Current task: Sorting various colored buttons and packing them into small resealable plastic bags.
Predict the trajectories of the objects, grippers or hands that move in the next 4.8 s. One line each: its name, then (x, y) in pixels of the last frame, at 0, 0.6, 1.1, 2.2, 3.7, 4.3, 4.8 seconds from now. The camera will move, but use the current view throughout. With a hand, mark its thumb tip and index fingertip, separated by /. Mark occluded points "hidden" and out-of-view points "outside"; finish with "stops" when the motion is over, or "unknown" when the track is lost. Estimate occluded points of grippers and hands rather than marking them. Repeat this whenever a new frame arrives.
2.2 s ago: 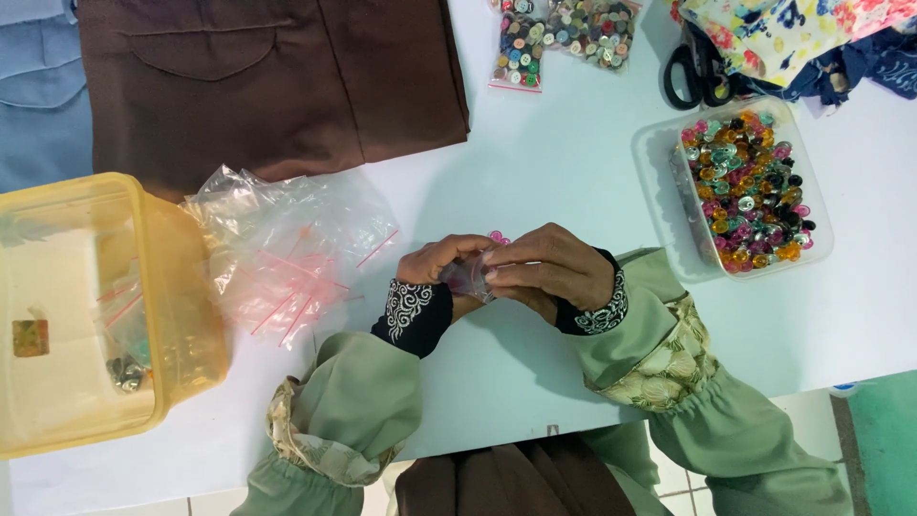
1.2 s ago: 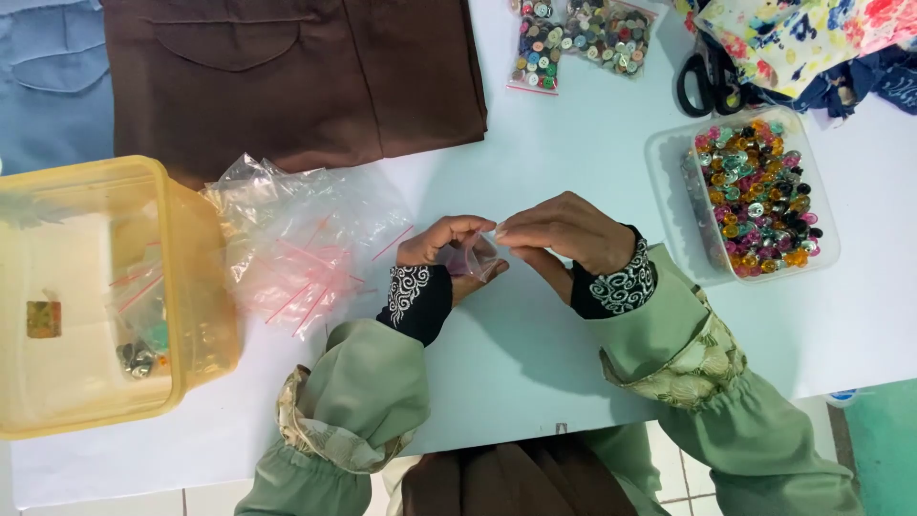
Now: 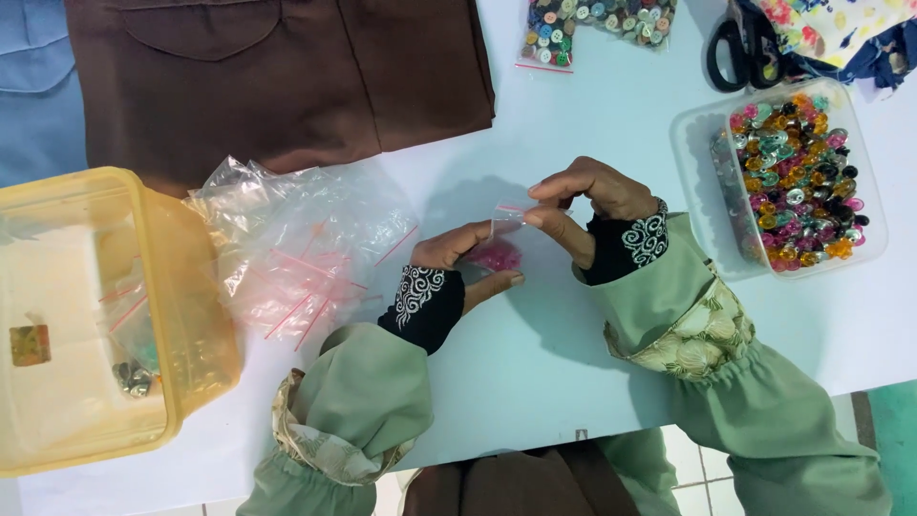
small zip bag with pink buttons: (497, 242) (484, 255) (479, 252) (495, 253) (45, 406) (183, 324) (192, 310)
pink buttons: (496, 257) (484, 269) (479, 260) (494, 261) (91, 418) hidden hidden
left hand: (513, 280)/(507, 231) (506, 262)/(496, 229) (475, 229)/(476, 232) (473, 253)/(481, 229) (22, 372)/outside (150, 320)/(153, 306) (207, 281)/(198, 258)
right hand: (529, 214)/(534, 193) (498, 232)/(502, 206) (481, 233)/(483, 253) (504, 228)/(502, 230) (48, 368)/(17, 349) (120, 313)/(102, 303) (118, 292)/(105, 274)

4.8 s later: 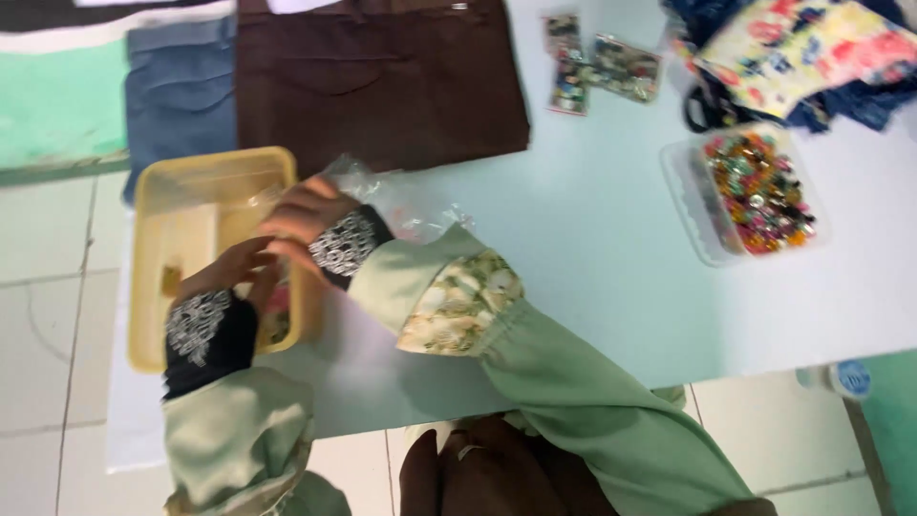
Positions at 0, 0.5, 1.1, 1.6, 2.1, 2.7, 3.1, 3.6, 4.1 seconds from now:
right hand: (268, 242)/(262, 226) (564, 251)/(561, 212) (816, 205)/(815, 190) (739, 187)/(731, 179) (788, 172)/(776, 163) (724, 219)/(724, 195) (691, 213)/(693, 202) (754, 198)/(744, 200) (741, 246)/(740, 223)

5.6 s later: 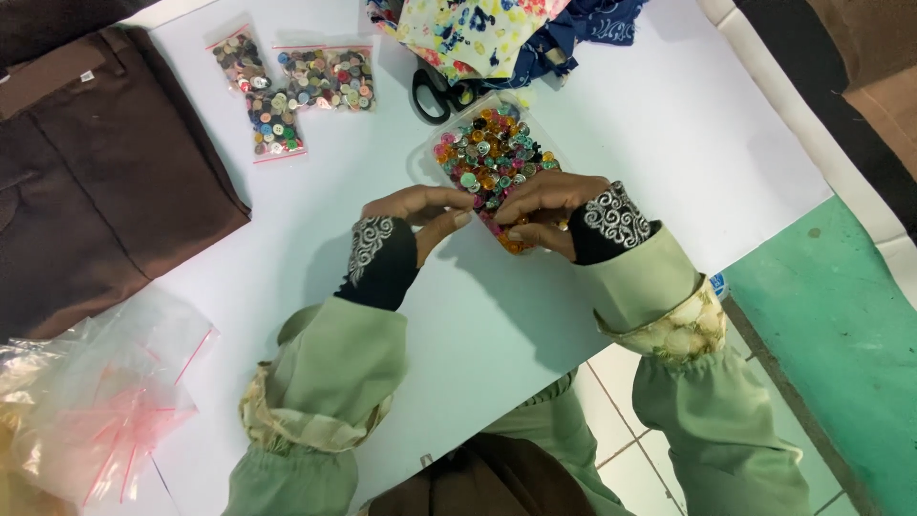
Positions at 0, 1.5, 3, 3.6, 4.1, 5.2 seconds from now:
bunch of orange buttons: hidden hidden hidden hidden (507, 251) (486, 236)
left hand: (464, 217)/(466, 195) (324, 267)/(320, 261) (515, 274)/(493, 245) (512, 267)/(524, 245) (510, 267)/(520, 249) (489, 250)/(500, 243)
right hand: (497, 236)/(493, 212) (361, 259)/(354, 254) (529, 247)/(523, 232) (536, 254)/(520, 231) (530, 221)/(512, 206) (521, 226)/(514, 221)

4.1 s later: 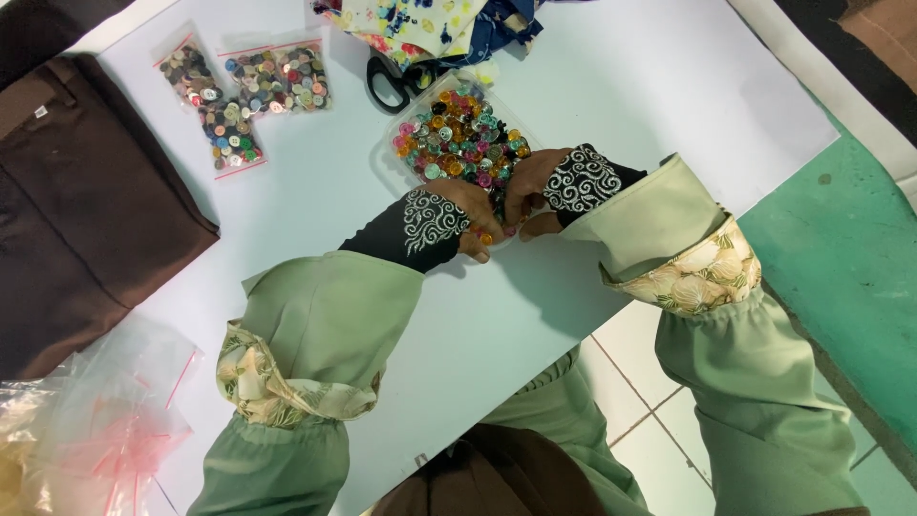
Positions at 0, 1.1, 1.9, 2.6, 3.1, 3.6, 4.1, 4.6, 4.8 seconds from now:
bunch of orange buttons: (486, 238) (457, 227) (310, 272) stops
left hand: (489, 255)/(499, 234) (460, 242)/(472, 232) (327, 285)/(308, 256) (286, 298)/(253, 269) (298, 303)/(262, 265) (300, 303)/(260, 260) (295, 309)/(256, 263) (291, 307)/(255, 267) (292, 308)/(254, 270)
right hand: (498, 207)/(480, 193) (486, 214)/(480, 209) (320, 259)/(317, 251) (290, 273)/(284, 272) (320, 206)/(319, 190) (456, 154)/(474, 91) (329, 271)/(322, 269) (315, 300)/(308, 281) (317, 284)/(313, 273)

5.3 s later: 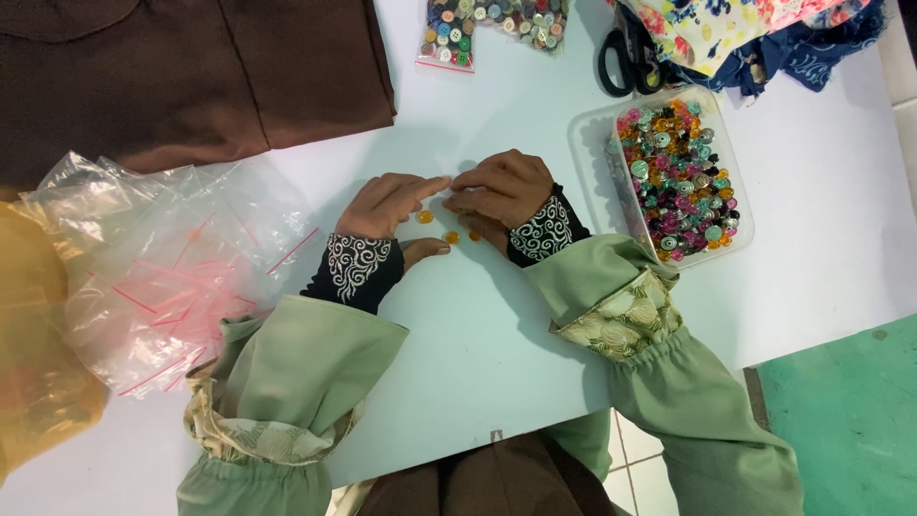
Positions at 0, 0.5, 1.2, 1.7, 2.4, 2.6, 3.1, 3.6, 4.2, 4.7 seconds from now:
left hand: (464, 242)/(430, 195) (464, 236)/(441, 191) (708, 222)/(725, 193) (693, 272)/(690, 257) (566, 257)/(571, 227) (461, 236)/(452, 182) (448, 246)/(436, 188) (452, 258)/(441, 193) (436, 253)/(416, 196) (217, 193)/(185, 167)
right hand: (457, 209)/(453, 200) (507, 229)/(502, 212) (711, 243)/(716, 232) (705, 242)/(710, 235) (613, 241)/(608, 232) (489, 230)/(480, 223) (492, 180)/(475, 175) (502, 177)/(488, 166) (496, 177)/(483, 167) (308, 258)/(284, 239)

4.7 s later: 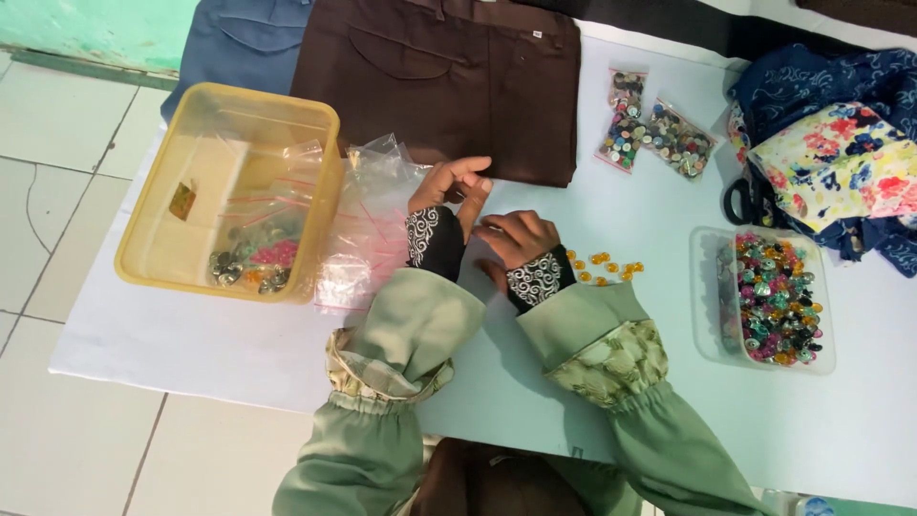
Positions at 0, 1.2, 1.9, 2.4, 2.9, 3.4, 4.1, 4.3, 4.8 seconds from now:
small clear zip bag: hidden (556, 235) (544, 242) (536, 241) (541, 247) (534, 248) (541, 235) (537, 234) (558, 268)
left hand: (489, 180)/(483, 159) (538, 217)/(550, 221) (563, 244)/(556, 206) (550, 247)/(548, 223) (553, 255)/(565, 216) (545, 255)/(560, 225) (557, 246)/(560, 214) (560, 248)/(556, 214) (587, 281)/(588, 252)
right hand: (484, 253)/(481, 231) (566, 233)/(573, 223) (556, 250)/(553, 249) (552, 254)/(558, 252) (546, 258)/(554, 265) (538, 257)/(532, 249) (578, 251)/(572, 232) (632, 248)/(630, 227) (611, 270)/(607, 260)

